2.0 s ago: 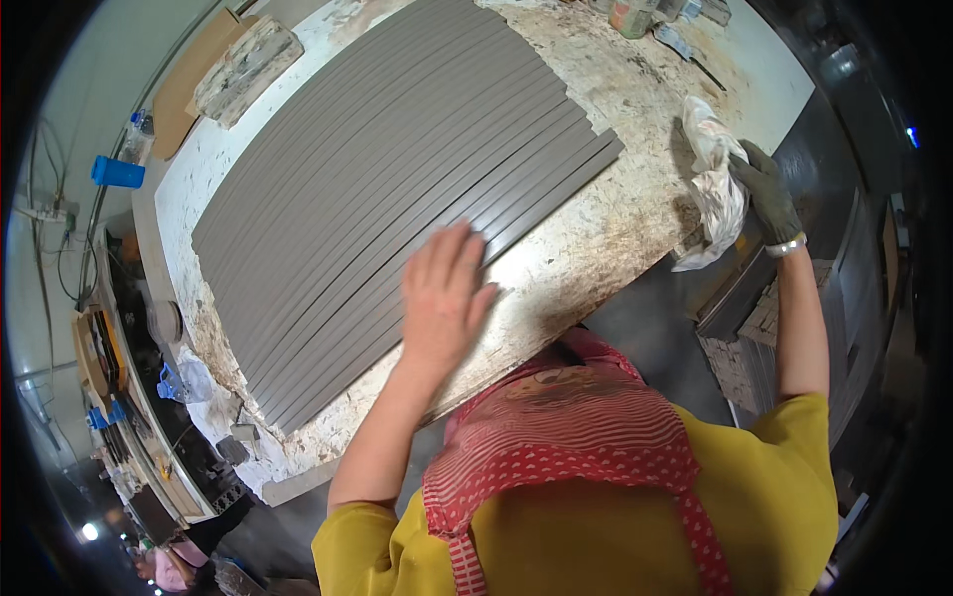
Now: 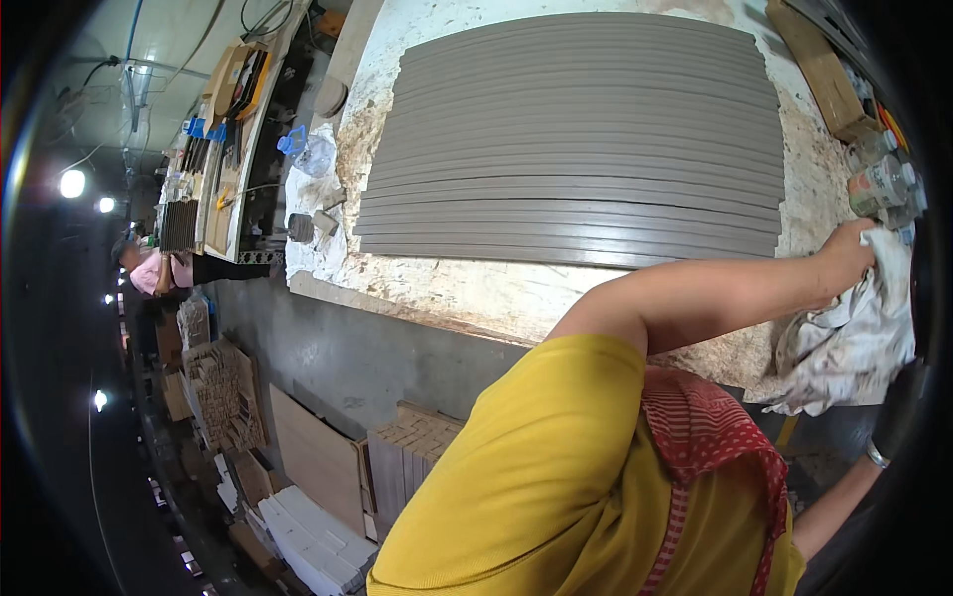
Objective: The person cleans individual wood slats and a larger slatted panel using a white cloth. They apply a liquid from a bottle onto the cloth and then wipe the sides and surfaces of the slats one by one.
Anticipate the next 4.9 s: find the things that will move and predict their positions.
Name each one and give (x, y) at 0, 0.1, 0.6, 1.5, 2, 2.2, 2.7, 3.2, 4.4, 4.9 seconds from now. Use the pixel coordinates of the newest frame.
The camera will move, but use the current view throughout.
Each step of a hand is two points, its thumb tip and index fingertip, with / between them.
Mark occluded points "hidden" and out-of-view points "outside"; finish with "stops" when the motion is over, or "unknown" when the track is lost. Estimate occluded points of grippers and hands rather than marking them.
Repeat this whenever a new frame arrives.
stained white cloth: (856, 328) (872, 340) (875, 359) (822, 291) (835, 297) (832, 321) (832, 308) (807, 299) (808, 311) (809, 303)
clear plastic bottle with green label: (882, 186) (882, 186) (882, 186) (882, 186) (881, 185) (883, 169) (831, 255) (816, 230) (836, 227) (841, 226)
left hand: (883, 274)/(886, 260) (908, 274)/(913, 274) (834, 263)/(830, 223) (850, 216)/(837, 198) (875, 212)/(871, 167) (879, 185)/(871, 150) (804, 263)/(840, 248) (794, 228)/(819, 227) (812, 228)/(838, 228) (821, 230)/(843, 227)
right hand: (904, 355)/(908, 337) (893, 370)/(901, 351) (865, 402)/(886, 381) (842, 315)/(846, 290) (841, 334)/(849, 307) (829, 346)/(843, 327) (851, 327)/(856, 307) (804, 316)/(827, 301) (817, 327)/(838, 317) (831, 324)/(839, 304)

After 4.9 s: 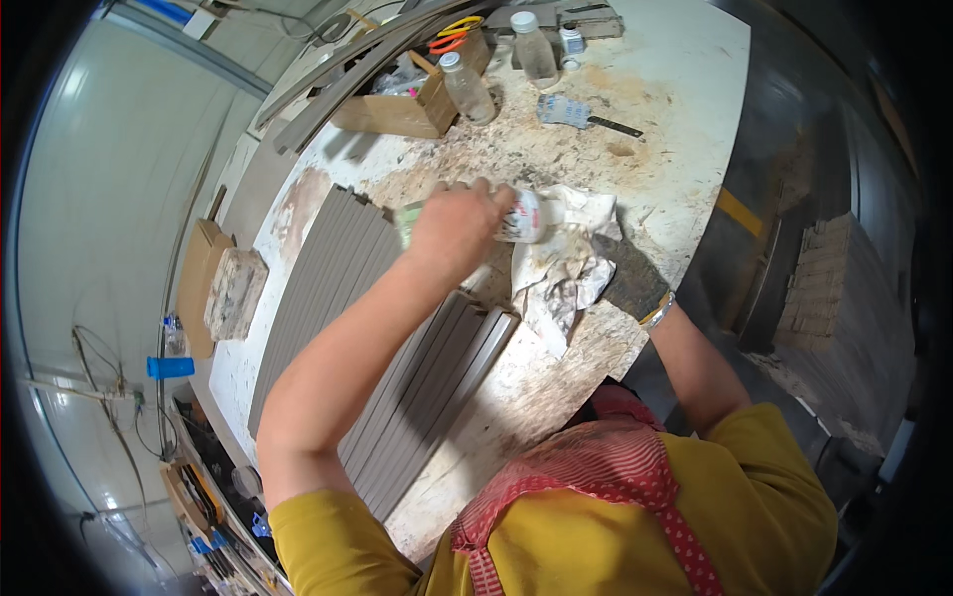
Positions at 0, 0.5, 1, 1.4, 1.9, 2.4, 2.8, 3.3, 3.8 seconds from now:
stained white cloth: (563, 261) (572, 264) (581, 268) (588, 264) (577, 272) (599, 136) (652, 223) (684, 207) (394, 424)
clear plastic bottle with green label: (479, 219) (463, 260) (500, 232) (479, 262) (479, 251) (513, 102) (496, 78) (487, 103) (487, 103)
left hand: (487, 235)/(493, 201) (464, 270)/(480, 236) (513, 237)/(531, 212) (498, 268)/(512, 241) (480, 261)/(497, 233) (521, 135)/(496, 90) (520, 104)/(478, 75) (348, 421)/(324, 397) (404, 506)/(357, 478)
right hand: (593, 241)/(587, 208) (597, 237)/(585, 217) (606, 247)/(591, 228) (608, 232)/(584, 226) (611, 229)/(577, 220) (626, 132)/(624, 103) (686, 208)/(663, 198) (728, 184)/(695, 167) (406, 431)/(400, 415)

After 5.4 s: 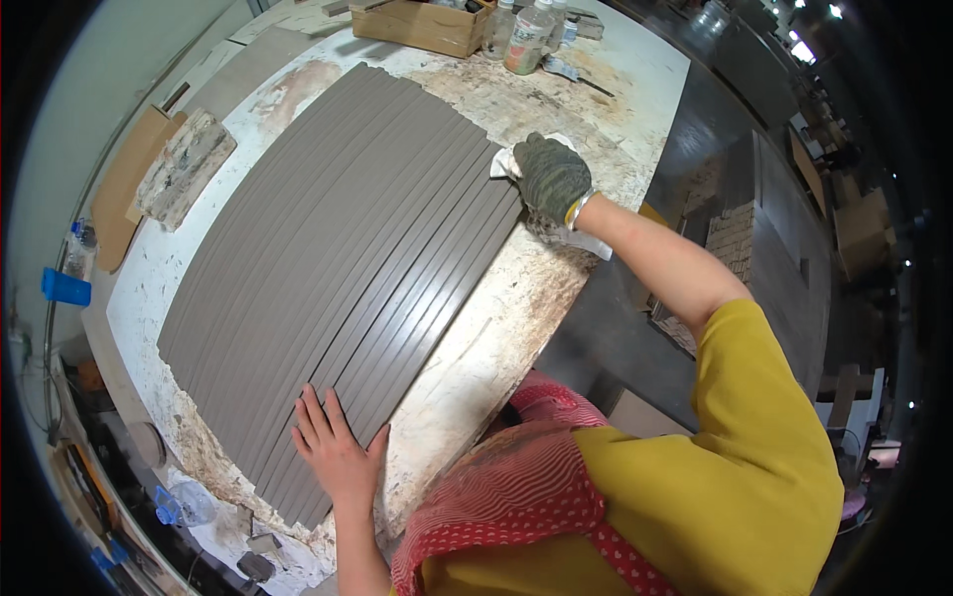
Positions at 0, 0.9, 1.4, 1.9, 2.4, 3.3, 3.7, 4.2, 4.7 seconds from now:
stained white cloth: (539, 167) (447, 217) (410, 266) (386, 351) (369, 359) (367, 373) (365, 371) (415, 261) (314, 315)
left hand: (382, 433)/(324, 393) (361, 476)/(298, 440) (342, 499)/(262, 495) (343, 496)/(269, 490) (347, 492)/(270, 499) (344, 493)/(270, 496) (342, 492)/(271, 493) (341, 498)/(266, 491) (351, 496)/(269, 487)
right hand: (522, 174)/(519, 173) (451, 267)/(433, 250) (425, 321)/(401, 299) (406, 406)/(379, 399) (392, 415)/(361, 400) (398, 431)/(373, 427) (402, 429)/(379, 427) (450, 280)/(411, 265) (331, 367)/(322, 363)

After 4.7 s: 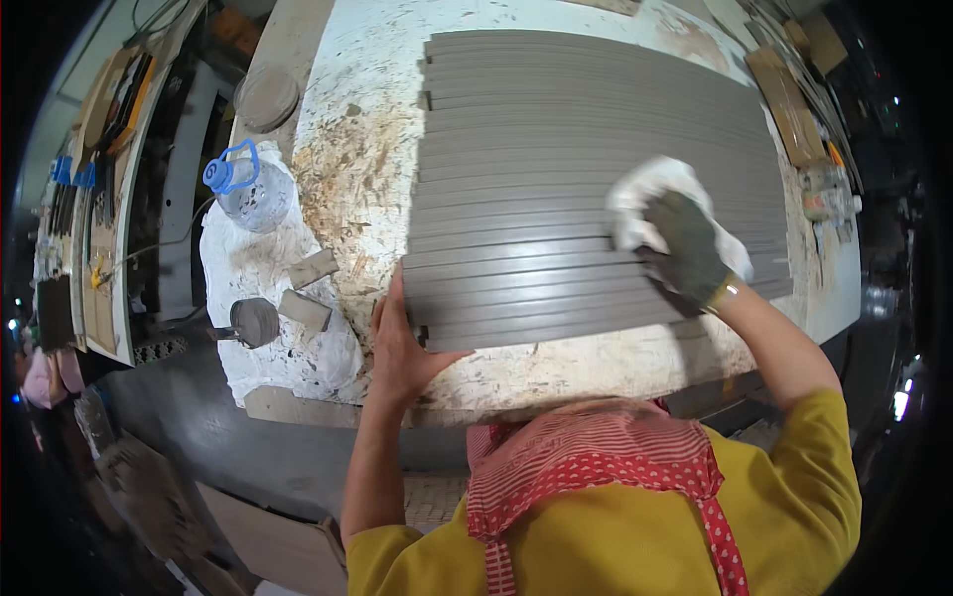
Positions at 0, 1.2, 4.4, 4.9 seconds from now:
stained white cloth: (663, 206) (689, 135) (765, 213) (745, 220)
left hand: (470, 350)/(400, 263) (382, 140)/(416, 126) (642, 267)/(651, 198) (673, 250)/(690, 194)
right hand: (618, 246)/(615, 235) (653, 135)/(653, 135) (739, 208)/(737, 187) (724, 226)/(733, 221)

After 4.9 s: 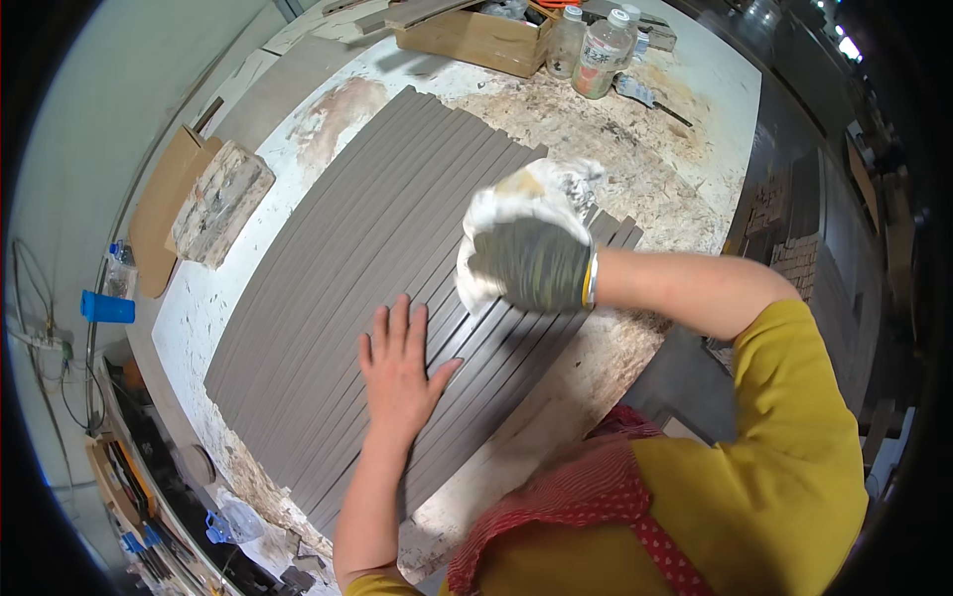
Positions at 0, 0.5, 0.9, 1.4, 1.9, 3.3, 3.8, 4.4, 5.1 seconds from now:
stained white cloth: (521, 216) (623, 143) (488, 143) (491, 129) (427, 214) (393, 150) (390, 108) (415, 130) (293, 203)
left hand: (450, 365)/(416, 309) (465, 355)/(432, 302) (263, 268)/(239, 261) (276, 263)/(261, 268) (276, 268)/(260, 272) (275, 274)/(260, 278) (276, 267)/(266, 272) (197, 378)/(210, 359) (199, 417)/(214, 377)
right hand: (502, 256)/(514, 230) (595, 134)/(588, 141) (457, 175)/(449, 181) (469, 160)/(469, 141) (404, 237)/(400, 215) (403, 159)/(381, 135) (375, 116)/(382, 97) (389, 145)/(391, 125) (309, 210)/(300, 184)

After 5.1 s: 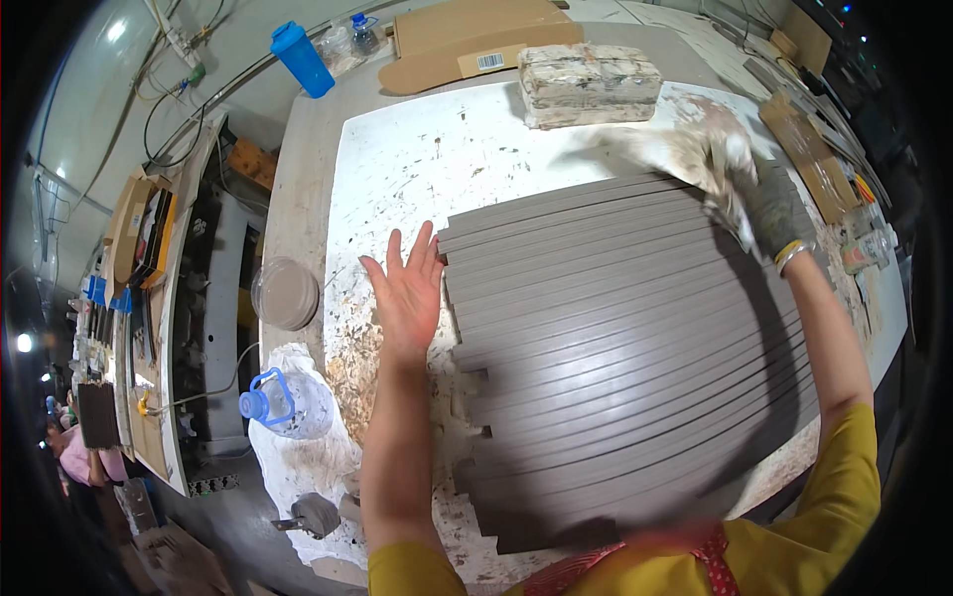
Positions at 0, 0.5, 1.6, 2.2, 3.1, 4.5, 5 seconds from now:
stained white cloth: (697, 164) (514, 293) (741, 242) (514, 261) (509, 246) (774, 441) (858, 399)
left hand: (359, 254)/(404, 228) (352, 260)/(403, 235) (441, 415)/(441, 370) (471, 227)/(458, 197) (469, 230)/(460, 199) (794, 416)/(781, 402) (884, 311)/(877, 320)
right hand: (714, 184)/(713, 158) (566, 309)/(532, 287) (757, 291)/(762, 259) (541, 294)/(536, 292) (530, 267)/(526, 265) (821, 427)/(805, 386) (868, 401)/(855, 372)

